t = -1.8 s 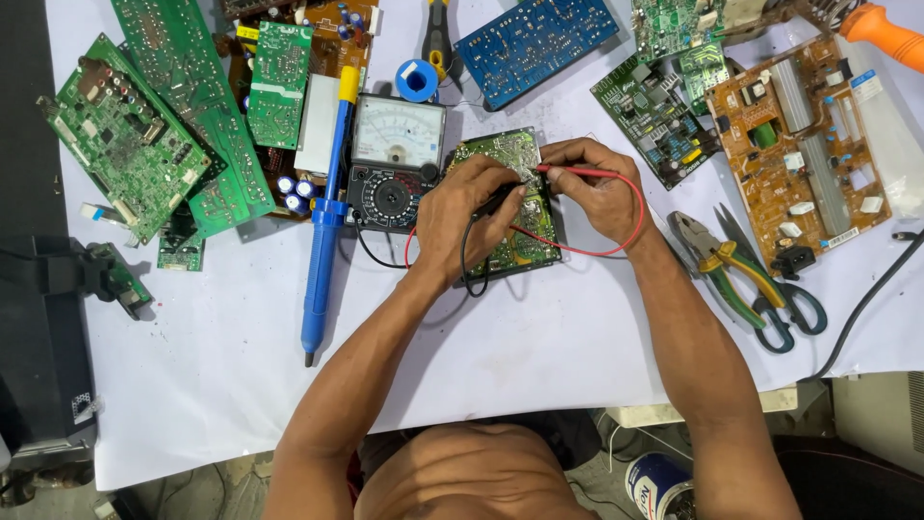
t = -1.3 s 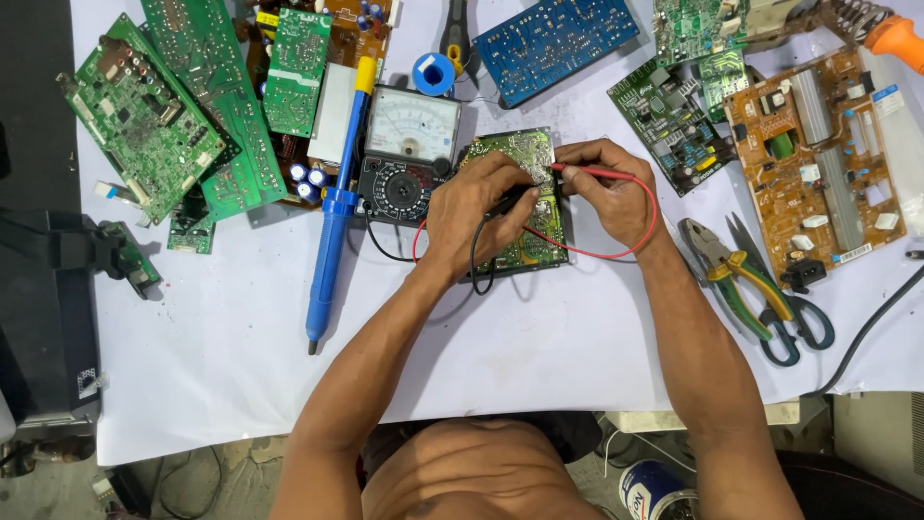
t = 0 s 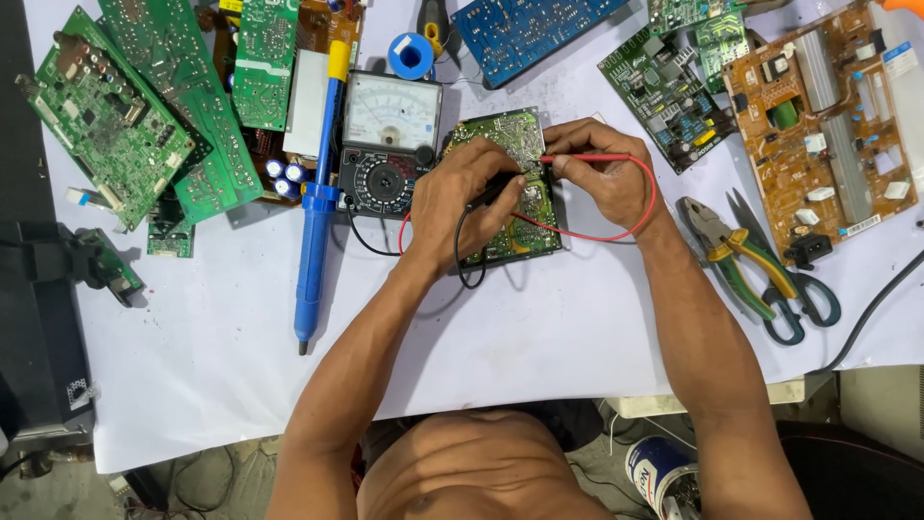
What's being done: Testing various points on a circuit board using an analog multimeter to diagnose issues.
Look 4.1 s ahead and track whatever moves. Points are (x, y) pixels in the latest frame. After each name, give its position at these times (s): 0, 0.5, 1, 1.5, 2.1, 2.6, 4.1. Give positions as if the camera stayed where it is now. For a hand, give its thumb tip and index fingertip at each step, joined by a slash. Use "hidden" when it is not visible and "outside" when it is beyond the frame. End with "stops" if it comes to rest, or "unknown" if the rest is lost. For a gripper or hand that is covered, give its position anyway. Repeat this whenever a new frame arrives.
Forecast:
left hand: (522, 178)/(520, 176) (522, 176)/(518, 174) (524, 163)/(518, 160) (526, 163)/(520, 158) (525, 157)/(520, 151) stops
right hand: (554, 160)/(553, 153) (553, 160)/(551, 151) (553, 158)/(552, 141) (550, 148)/(545, 133) (552, 151)/(547, 137) stops

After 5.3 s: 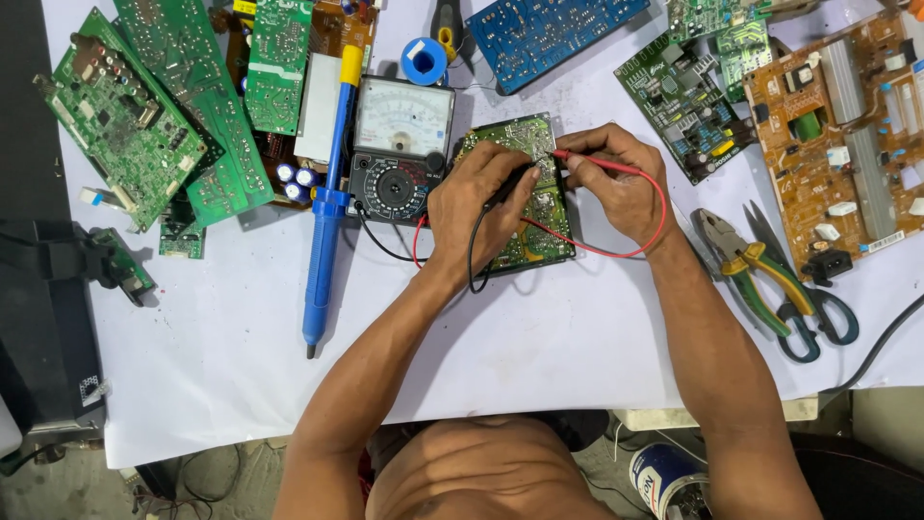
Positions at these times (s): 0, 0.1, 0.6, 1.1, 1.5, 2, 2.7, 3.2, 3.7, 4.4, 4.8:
right hand: (571, 159)/(569, 150) (571, 160)/(569, 151) (569, 155)/(564, 142) (561, 156)/(558, 138) (561, 156)/(553, 137) (560, 155)/(555, 141) (559, 159)/(555, 141) stops

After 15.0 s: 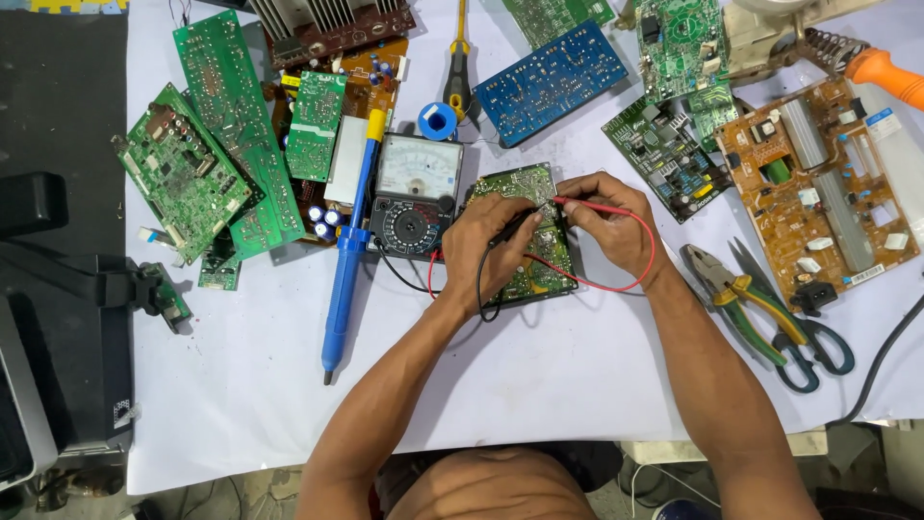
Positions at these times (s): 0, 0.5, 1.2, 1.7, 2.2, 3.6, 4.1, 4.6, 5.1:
red multimeter probe: (589, 205) (590, 201) (584, 202) (585, 202) (585, 201) (584, 200) (583, 195) (575, 180) (578, 186)
right hand: (568, 204)/(565, 194) (564, 202)/(562, 193) (565, 202)/(561, 190) (563, 203)/(559, 189) (562, 201)/(558, 187) (559, 202)/(555, 188) (560, 196)/(558, 182) (547, 181)/(545, 171) (554, 181)/(546, 176)

